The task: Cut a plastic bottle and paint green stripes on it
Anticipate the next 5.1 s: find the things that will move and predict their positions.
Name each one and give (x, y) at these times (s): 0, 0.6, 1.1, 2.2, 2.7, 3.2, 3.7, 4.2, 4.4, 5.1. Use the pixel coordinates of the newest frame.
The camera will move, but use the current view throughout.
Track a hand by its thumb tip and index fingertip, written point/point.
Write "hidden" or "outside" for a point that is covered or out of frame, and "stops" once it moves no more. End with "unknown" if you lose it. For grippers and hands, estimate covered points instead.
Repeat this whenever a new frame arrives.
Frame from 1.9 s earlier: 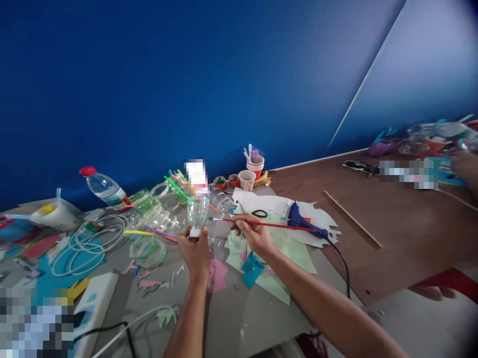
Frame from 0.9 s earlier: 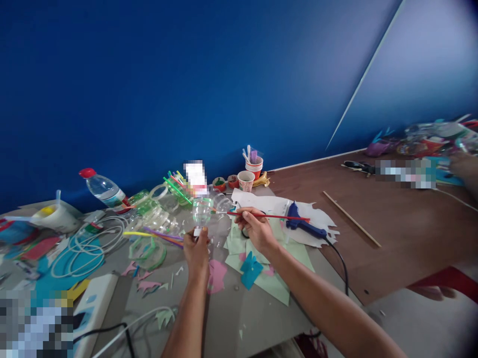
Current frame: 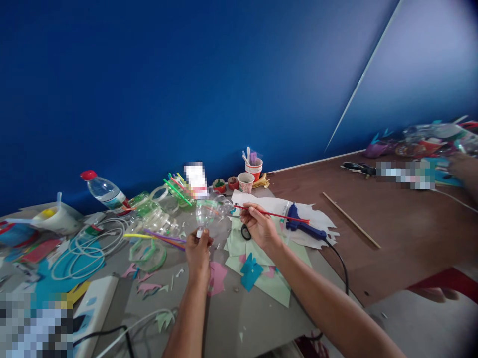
red paintbrush: (269, 214) (270, 213) (270, 213) (276, 209) stops
clear bottle top with white cap: (205, 216) (203, 216) (205, 221) (200, 215) (203, 198) (189, 201) (192, 203) (195, 205) (197, 206) (200, 207)
left hand: (207, 228)/(204, 229) (213, 231)/(206, 232) (216, 233)/(208, 227) (213, 226)/(209, 224) (215, 204)/(211, 202) (206, 207)/(201, 208) unknown
right hand: (249, 207)/(247, 206) (254, 209)/(252, 206) (252, 208)/(249, 203) (256, 202)/(254, 198) stops

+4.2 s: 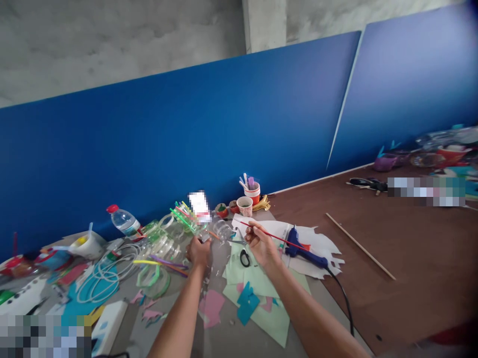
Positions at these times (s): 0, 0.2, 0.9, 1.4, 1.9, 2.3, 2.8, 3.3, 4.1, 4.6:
cut bottle piece with green rim: (154, 280) (154, 280) (154, 280) (154, 280) (154, 280) (154, 280) (157, 281) (165, 281) (191, 252) (196, 251)
left hand: (209, 239)/(204, 239) (210, 239)/(203, 240) (207, 243)/(201, 242) (201, 268)/(205, 269) (174, 298)/(176, 296) (145, 287)/(149, 278) (147, 280)/(153, 282) (151, 277)/(155, 276) (185, 250)/(191, 248) (192, 249)/(197, 249)

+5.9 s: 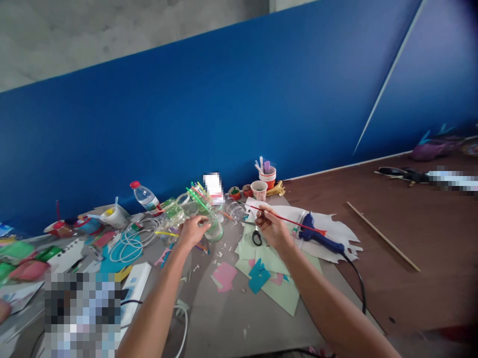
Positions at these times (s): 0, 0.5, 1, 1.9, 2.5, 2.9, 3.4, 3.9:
yellow utility knife: (276, 189) (276, 189) (276, 189) (276, 189) (276, 189) (276, 189) (275, 170) (273, 147)
left hand: (208, 224)/(208, 221) (204, 216)/(208, 217) (206, 213)/(208, 213) (200, 207)/(207, 208) (266, 193)/(267, 196) (290, 198)/(289, 193) (294, 192)/(293, 186) (270, 152)/(274, 141)

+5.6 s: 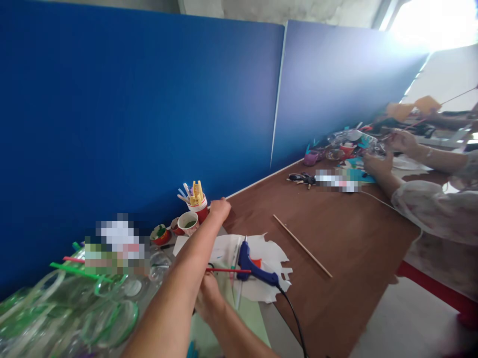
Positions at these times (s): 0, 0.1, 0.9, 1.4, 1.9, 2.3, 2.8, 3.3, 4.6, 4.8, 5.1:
red paintbrush: (219, 270) (217, 270) (208, 272) (208, 273) (216, 278) stops
cut bottle piece with green rim: (111, 323) (111, 323) (111, 323) (111, 323) (111, 323) (111, 323) (111, 323) (111, 323) (106, 326) (107, 327) (102, 335)
dark purple brush: (226, 200) (233, 192) (183, 178) (196, 197) stops
left hand: (232, 210)/(229, 203) (233, 198)/(232, 196) (181, 169)/(180, 170) (180, 178)/(177, 172) (155, 338)/(163, 321) outside (92, 347)/(100, 332) (92, 343)/(105, 332) (90, 339)/(102, 324) (86, 348)/(103, 318) (77, 357)/(91, 324)
right hand: (185, 266)/(183, 274) (185, 268)/(184, 270) (181, 275)/(177, 271) (181, 275)/(178, 272) (180, 279)/(178, 274) stops

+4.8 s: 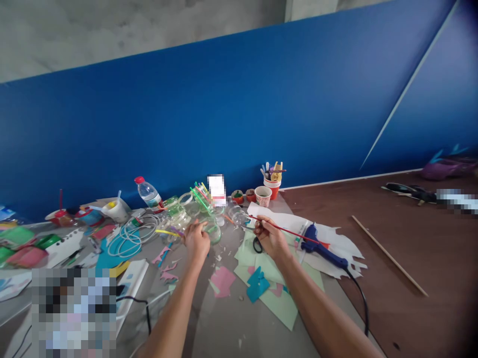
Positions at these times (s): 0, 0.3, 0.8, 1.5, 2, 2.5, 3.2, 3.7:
red paintbrush: (288, 231) (289, 231) (288, 233) (288, 232) (288, 233) (289, 232) (285, 234) (226, 260)
left hand: (201, 233)/(208, 224) (200, 234)/(205, 223) (173, 233)/(174, 229) (177, 219)/(178, 223) (177, 223)/(181, 223) (149, 228)/(154, 220) (174, 237)/(174, 238) (183, 236)/(177, 232)
right hand: (261, 222)/(260, 218) (261, 222)/(261, 218) (261, 224)/(259, 219) (262, 223)/(261, 218) (262, 223)/(261, 218) (261, 223)/(260, 219) (259, 222)/(257, 216) (209, 243)/(202, 233)

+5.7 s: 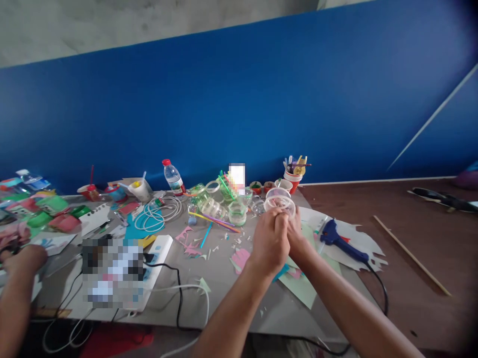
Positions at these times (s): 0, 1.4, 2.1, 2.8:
red paintbrush: hidden (293, 239) (302, 233) (309, 233)
clear bottle piece with white rim: (279, 204) (260, 223) (270, 215) (239, 215)
left hand: (284, 223)/(293, 216) (253, 222)/(247, 209) (260, 224)/(255, 214) (239, 219)/(239, 212)
right hand: (269, 212)/(265, 210) (270, 223)/(271, 203) (281, 216)/(281, 200) (289, 215)/(280, 204)

